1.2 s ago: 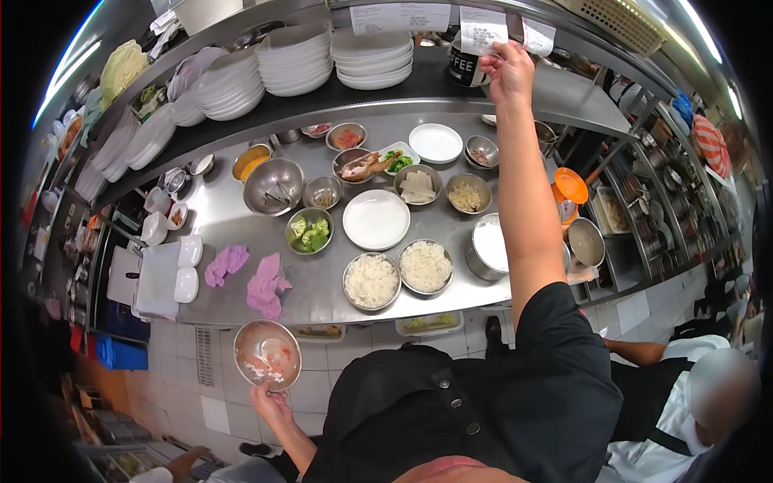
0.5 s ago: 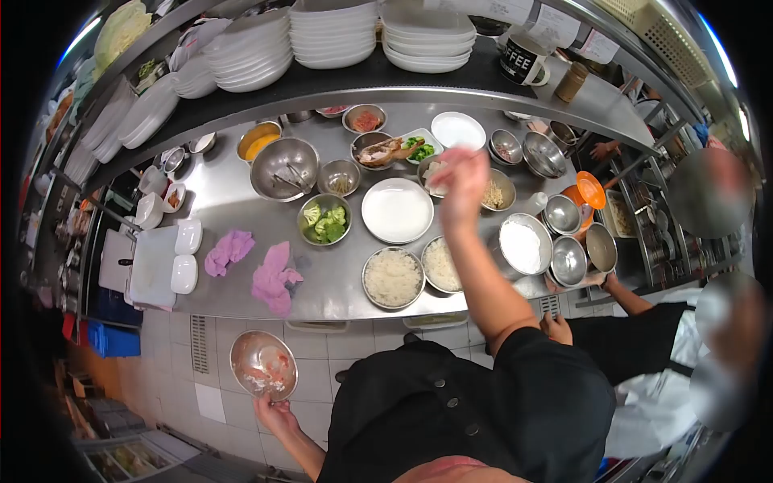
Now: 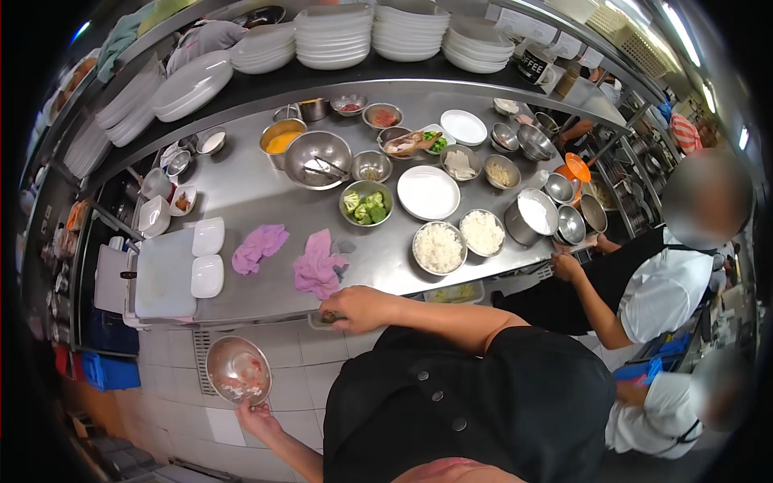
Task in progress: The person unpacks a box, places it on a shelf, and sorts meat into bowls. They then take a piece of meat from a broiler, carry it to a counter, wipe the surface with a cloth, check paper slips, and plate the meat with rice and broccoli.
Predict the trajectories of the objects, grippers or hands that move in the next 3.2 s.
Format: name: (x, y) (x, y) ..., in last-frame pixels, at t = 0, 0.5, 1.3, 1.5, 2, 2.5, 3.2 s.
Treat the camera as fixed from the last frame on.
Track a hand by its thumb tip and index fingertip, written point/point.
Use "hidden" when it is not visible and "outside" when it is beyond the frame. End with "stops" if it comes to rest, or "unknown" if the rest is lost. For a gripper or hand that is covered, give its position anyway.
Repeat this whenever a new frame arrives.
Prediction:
steel bowl with meat residue: (238, 371) (186, 369) (118, 400) (100, 393) (73, 369) (49, 351) (51, 324)
left hand: (243, 396)/(242, 395) (189, 393)/(188, 391) (124, 415)/(126, 418) (105, 406)/(106, 411) (74, 378)/(76, 381) unknown
right hand: (338, 325)/(328, 310) (234, 327)/(229, 318) (114, 371)/(112, 369) (100, 359)/(100, 357) (81, 332)/(82, 331) (65, 315)/(65, 314) (56, 274)/(58, 270)

